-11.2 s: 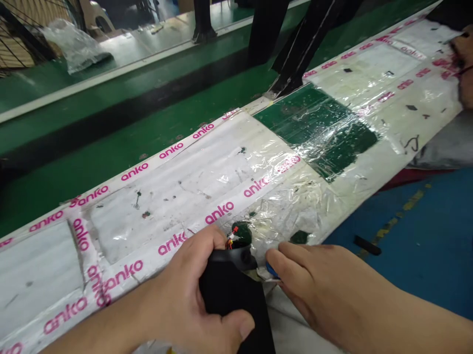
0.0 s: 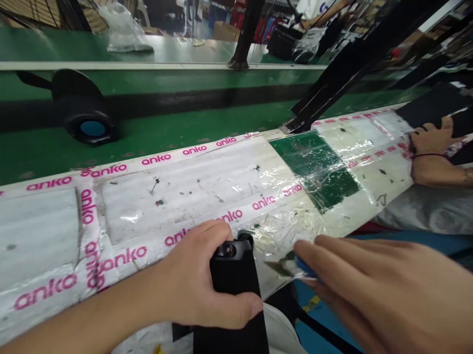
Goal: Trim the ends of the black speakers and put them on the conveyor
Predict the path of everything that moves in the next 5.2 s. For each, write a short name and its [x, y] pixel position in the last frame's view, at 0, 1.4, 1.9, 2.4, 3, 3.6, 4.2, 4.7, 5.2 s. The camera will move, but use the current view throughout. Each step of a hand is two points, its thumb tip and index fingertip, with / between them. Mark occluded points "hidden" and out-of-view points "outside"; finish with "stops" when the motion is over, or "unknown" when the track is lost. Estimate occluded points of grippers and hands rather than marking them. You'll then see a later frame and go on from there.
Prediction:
black speaker: [234, 293] [235, 285] [239, 292] [237, 286] [241, 281] [241, 290] [248, 326] [251, 304] [288, 315]
blue utility knife: [302, 267] [266, 265] [268, 257] [272, 270] [272, 271] [266, 259] [281, 271] [308, 306] [329, 296]
left hand: [259, 304]/[223, 262] [258, 307]/[225, 267] [263, 296]/[227, 265] [260, 302]/[227, 265] [258, 305]/[228, 265] [261, 294]/[231, 265] [275, 312]/[238, 276] [276, 293]/[238, 263] [269, 296]/[246, 239]
right hand: [330, 268]/[302, 258] [303, 284]/[273, 277] [277, 263]/[276, 279] [291, 268]/[266, 258] [296, 279]/[271, 271] [302, 270]/[285, 275] [330, 284]/[316, 294] [266, 340]/[279, 278] [314, 290]/[301, 268]

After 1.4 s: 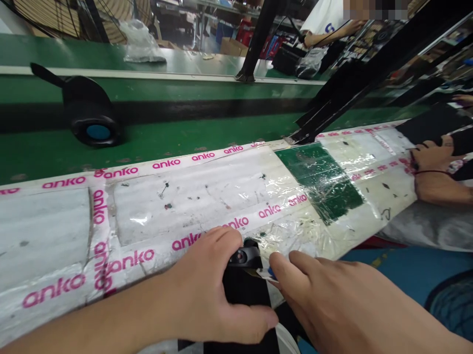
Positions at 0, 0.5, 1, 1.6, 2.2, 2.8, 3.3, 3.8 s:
black speaker: [244, 293] [248, 300] [246, 293] [250, 289] [250, 298] [258, 336] [260, 314] [299, 326]
blue utility knife: [273, 274] [276, 266] [280, 279] [280, 281] [273, 268] [289, 281] [317, 318] [337, 309]
left hand: [268, 316]/[234, 274] [272, 305]/[236, 272] [269, 311]/[236, 272] [267, 314]/[237, 271] [270, 303]/[240, 271] [285, 322]/[247, 283] [286, 303]/[246, 271] [278, 306]/[255, 246]
right hand: [311, 295]/[281, 287] [286, 272]/[284, 288] [299, 278]/[274, 266] [304, 290]/[279, 281] [310, 281]/[293, 285] [339, 296]/[326, 306] [275, 352]/[286, 289] [323, 302]/[307, 280]

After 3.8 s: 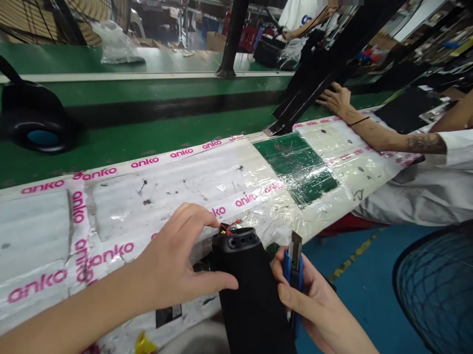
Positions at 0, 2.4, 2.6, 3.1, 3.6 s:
black speaker: [250, 292] [214, 278] [215, 278] [208, 296] [221, 296]
blue utility knife: [293, 278] hidden [245, 269] [237, 260] [268, 284]
left hand: [237, 279]/[219, 230] [225, 296]/[208, 251] [224, 299]/[208, 253] [211, 303]/[201, 256] [230, 298]/[216, 249]

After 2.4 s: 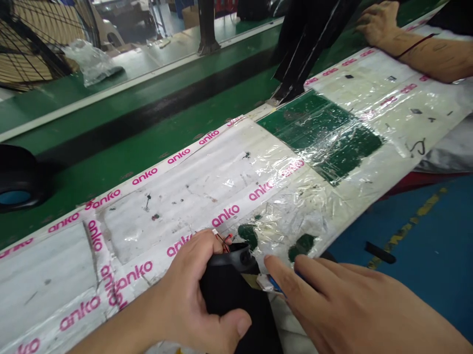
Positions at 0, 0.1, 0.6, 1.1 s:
black speaker: [235, 299] [237, 299] [230, 323] [246, 321]
blue utility knife: hidden [273, 274] [261, 268] [304, 300]
left hand: [252, 321]/[223, 267] [251, 324]/[224, 268] [236, 331]/[216, 274] [258, 323]/[232, 263]

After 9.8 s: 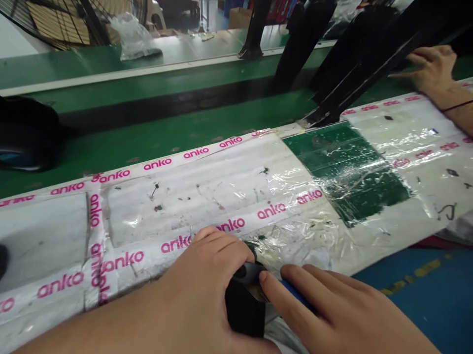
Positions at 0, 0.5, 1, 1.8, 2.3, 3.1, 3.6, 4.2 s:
black speaker: [245, 307] [245, 307] [248, 304] [249, 315] [250, 312] [243, 326] [250, 314] [251, 309]
blue utility knife: [293, 293] [291, 295] [290, 297] [292, 309] [290, 292] [275, 283] [283, 299] [278, 295]
left hand: outside/[240, 293] [279, 343]/[242, 291] [265, 341]/[242, 293] [268, 317]/[241, 293] [261, 312]/[245, 294] [269, 335]/[255, 287] outside/[257, 290] [269, 334]/[264, 286]

